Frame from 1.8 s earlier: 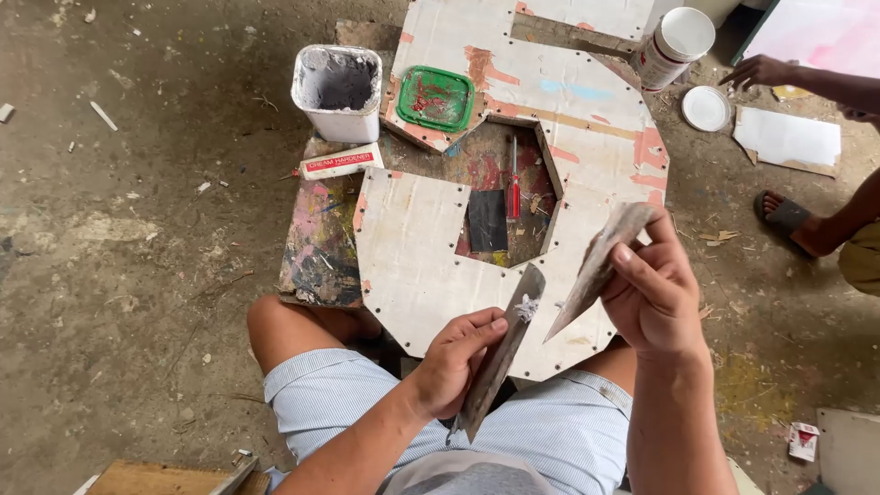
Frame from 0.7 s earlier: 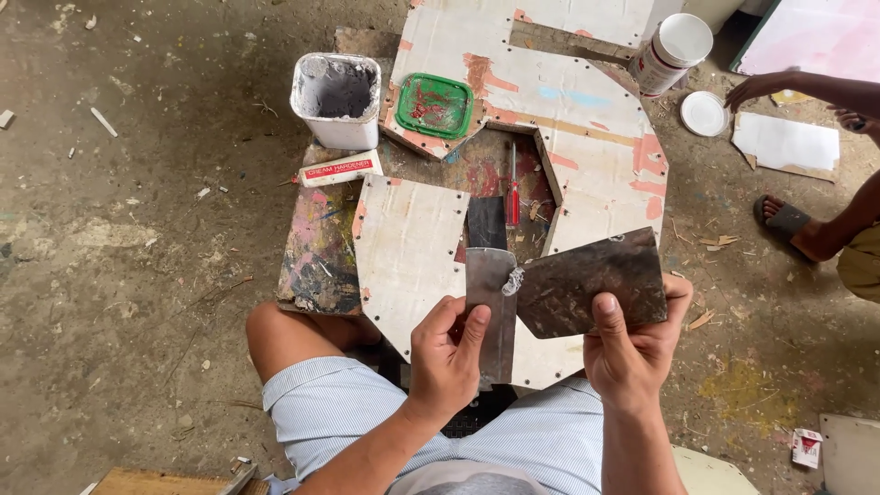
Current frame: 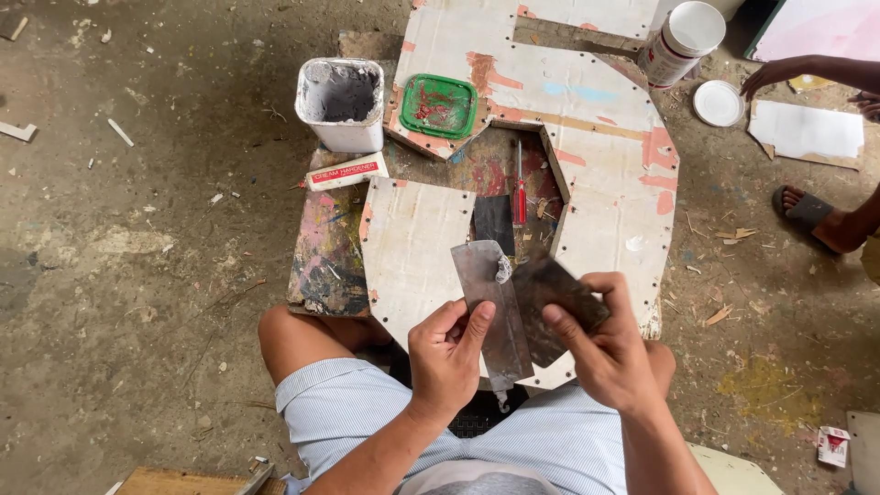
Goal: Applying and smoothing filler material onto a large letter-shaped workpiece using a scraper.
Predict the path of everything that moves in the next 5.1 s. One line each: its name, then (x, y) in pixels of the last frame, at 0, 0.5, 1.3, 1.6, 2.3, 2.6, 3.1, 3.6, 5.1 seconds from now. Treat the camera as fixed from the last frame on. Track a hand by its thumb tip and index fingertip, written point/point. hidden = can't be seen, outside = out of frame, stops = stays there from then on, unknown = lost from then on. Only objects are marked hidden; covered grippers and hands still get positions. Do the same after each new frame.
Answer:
long narrow metal scraper blade: (494, 312) (499, 312) (498, 315) (505, 321) (376, 252) (397, 252) (407, 251) stops
wide dark metal scraper plate: (555, 308) (589, 268) (617, 325) (581, 368) (799, 371) (571, 193) (442, 110) (439, 113) (437, 116)
left hand: (488, 309)/(473, 345) (492, 311)/(492, 317) (491, 317)/(490, 322) (501, 324)/(505, 315) (355, 225)/(380, 242) (378, 235)/(392, 254) (389, 238)/(400, 255) stops
right hand: (558, 316)/(578, 302) (619, 285)/(627, 255) (624, 274)/(589, 291) (566, 290)/(556, 306) (817, 339)/(833, 314) (560, 185)/(544, 166) (454, 113)/(435, 107) (456, 114)/(437, 113) (459, 119)/(440, 114)

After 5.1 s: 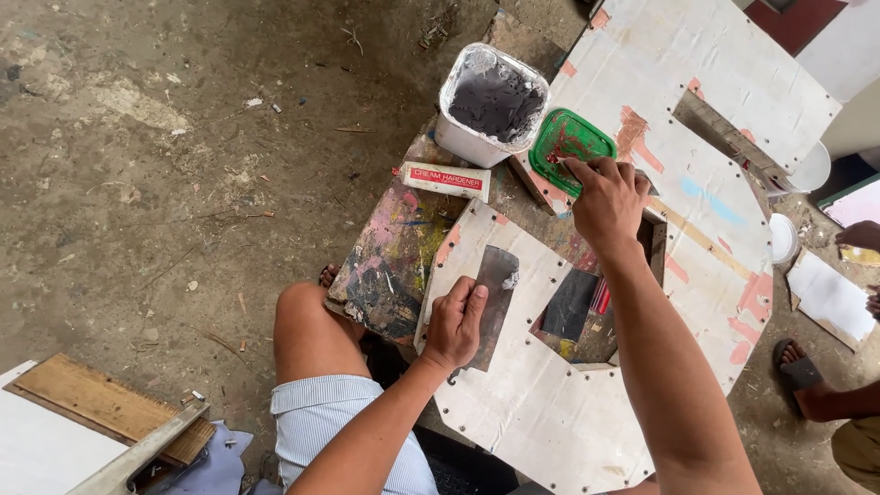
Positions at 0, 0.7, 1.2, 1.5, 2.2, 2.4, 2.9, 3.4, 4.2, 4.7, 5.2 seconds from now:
long narrow metal scraper blade: (491, 308) (497, 314) (563, 412) (558, 433) (463, 382) (444, 378) (437, 377) (483, 383) (454, 393) (446, 392) (461, 386)
wide dark metal scraper plate: (567, 168) (602, 288) (646, 373) (660, 391) (643, 405) (528, 328) (502, 307) (570, 357) (533, 277) (526, 260) (547, 286)
left hand: (478, 289)/(479, 307) (481, 290)/(484, 311) (552, 368)/(553, 402) (555, 391)/(552, 419) (441, 360)/(444, 376) (426, 363)/(426, 380) (421, 359)/(423, 351) (468, 351)/(465, 352) (434, 364)/(436, 359) (426, 365)/(426, 358) (434, 368)/(431, 369)
right hand: (589, 184)/(570, 166) (600, 297)/(585, 261) (629, 401)/(612, 381) (639, 418)/(619, 402) (635, 404)/(629, 375) (540, 348)/(516, 321) (522, 323)/(496, 304) (578, 372)/(556, 336) (534, 296)/(507, 302) (530, 281)/(507, 292) (545, 314)/(526, 315)

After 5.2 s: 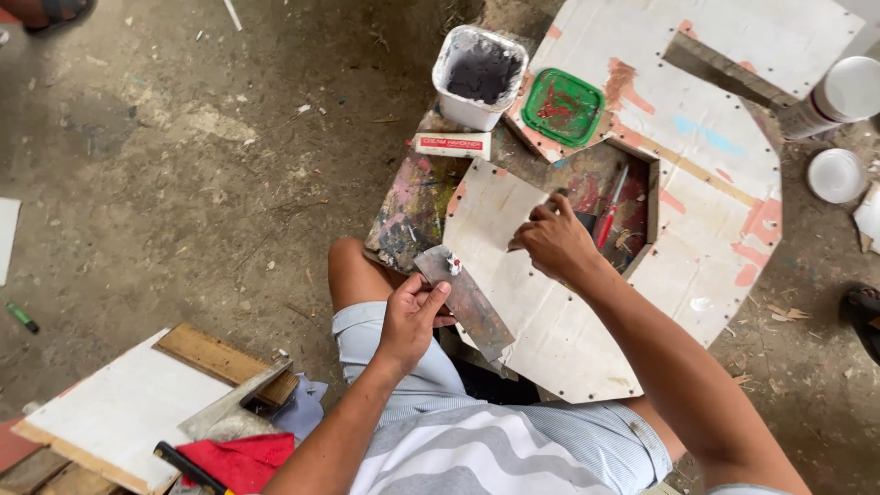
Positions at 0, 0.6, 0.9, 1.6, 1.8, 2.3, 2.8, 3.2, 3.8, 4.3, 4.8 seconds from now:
long narrow metal scraper blade: (465, 302) (569, 326) (568, 302) (583, 307) (574, 310) (570, 314) (561, 317) (573, 293) (552, 362) (577, 331) (571, 298)
wide dark metal scraper plate: (536, 223) (623, 350) (683, 339) (620, 317) (603, 315) (601, 320) (686, 359) (608, 349) (628, 323) (644, 317) (648, 297)
left hand: (442, 289)/(442, 292) (556, 302)/(550, 306) (557, 292)/(554, 292) (571, 303)/(564, 310) (560, 302)/(560, 298) (555, 306)/(558, 300) (540, 294)/(542, 281) (568, 331)/(572, 309) (553, 323)/(570, 323) (568, 311)/(560, 306) (564, 291)/(552, 295)
right hand: (536, 246)/(522, 249) (620, 334)/(589, 298) (675, 338)/(680, 290) (620, 340)/(616, 298) (611, 348)/(599, 307) (609, 347)/(594, 306) (732, 354)/(718, 319) (638, 320)/(627, 316) (649, 300)/(645, 293) (651, 317)/(651, 285) (649, 324)/(645, 282)

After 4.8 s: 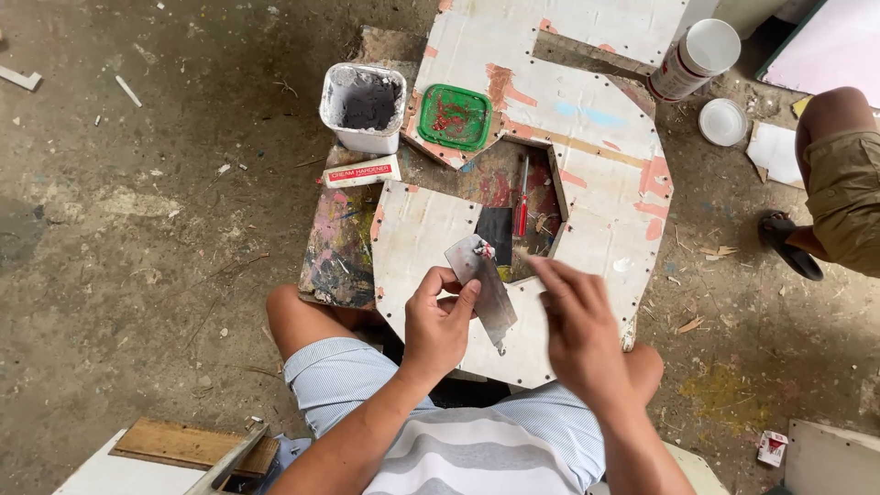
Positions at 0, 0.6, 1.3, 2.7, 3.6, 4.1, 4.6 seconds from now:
long narrow metal scraper blade: (483, 289) (484, 297) (489, 308) (486, 297) (477, 290) stops
wide dark metal scraper plate: (536, 271) (507, 279) (521, 276) (506, 279) (491, 288) (502, 281) (502, 300)
left hand: (473, 283)/(466, 290) (479, 295)/(469, 303) (469, 290)/(470, 286) (487, 308)/(471, 295) (486, 309)/(471, 300) (477, 309)/(463, 293) (475, 306)/(459, 290)
right hand: (545, 294)/(529, 258) (518, 308)/(496, 272) (545, 307)/(526, 274) (523, 309)/(507, 268) (511, 323)/(485, 274) (519, 311)/(499, 272) (512, 325)/(488, 289)

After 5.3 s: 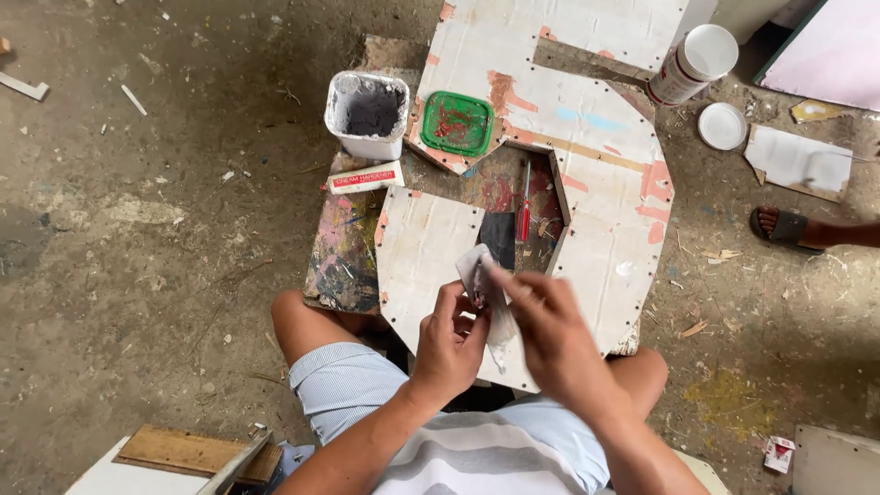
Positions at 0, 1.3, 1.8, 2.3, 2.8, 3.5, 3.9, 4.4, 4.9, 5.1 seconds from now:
long narrow metal scraper blade: (488, 297) (527, 324) (514, 355) (513, 309) (520, 291) (517, 300) (482, 310) (498, 302) (511, 279) (527, 313)
wide dark metal scraper plate: (502, 283) (573, 311) (571, 304) (655, 262) (574, 285) (576, 286) (600, 259) (613, 279) (590, 280) (593, 274)
left hand: (490, 315)/(477, 292) (527, 325)/(526, 289) (520, 328)/(525, 301) (508, 297)/(506, 302) (509, 284)/(507, 286) (505, 281)/(509, 283) (494, 302)/(500, 310) (486, 279)/(497, 289) (500, 290)/(504, 278) (502, 308)/(511, 297)
right hand: (526, 315)/(498, 269) (570, 288)/(582, 292) (568, 280)/(579, 286) (696, 262)/(702, 246) (561, 288)/(546, 276) (585, 290)/(569, 256) (630, 232)/(617, 239) (643, 256)/(640, 246) (604, 263)/(610, 263) (602, 254)/(610, 258)

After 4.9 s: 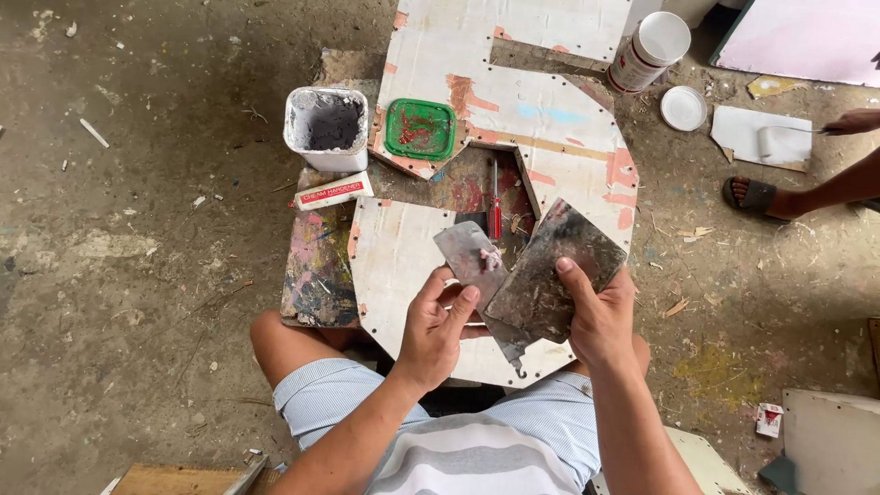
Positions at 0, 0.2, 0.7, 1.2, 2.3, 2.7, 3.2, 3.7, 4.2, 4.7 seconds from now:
long narrow metal scraper blade: (478, 279) (499, 311) (492, 312) (476, 285) (481, 304) (496, 319) (480, 285) (472, 286) stops
wide dark metal scraper plate: (554, 272) (557, 267) (578, 255) (540, 254) (496, 275) (528, 262) (491, 273) (490, 275) (484, 277) (495, 261)
left hand: (468, 291)/(472, 279) (474, 309)/(483, 297) (480, 294)/(477, 304) (461, 278)/(461, 288) (464, 286)/(473, 279) (487, 314)/(490, 279) (472, 304)/(466, 269) (471, 303)/(463, 275) (468, 304)/(458, 275) (470, 298)/(460, 266)
right hand: (566, 255)/(571, 254) (563, 246)/(571, 249) (614, 259)/(591, 248) (549, 282)/(537, 245) (511, 300)/(490, 269) (546, 294)/(502, 274) (513, 304)/(480, 272) (506, 308)/(484, 261) (502, 308)/(479, 263) (518, 295)/(498, 255)

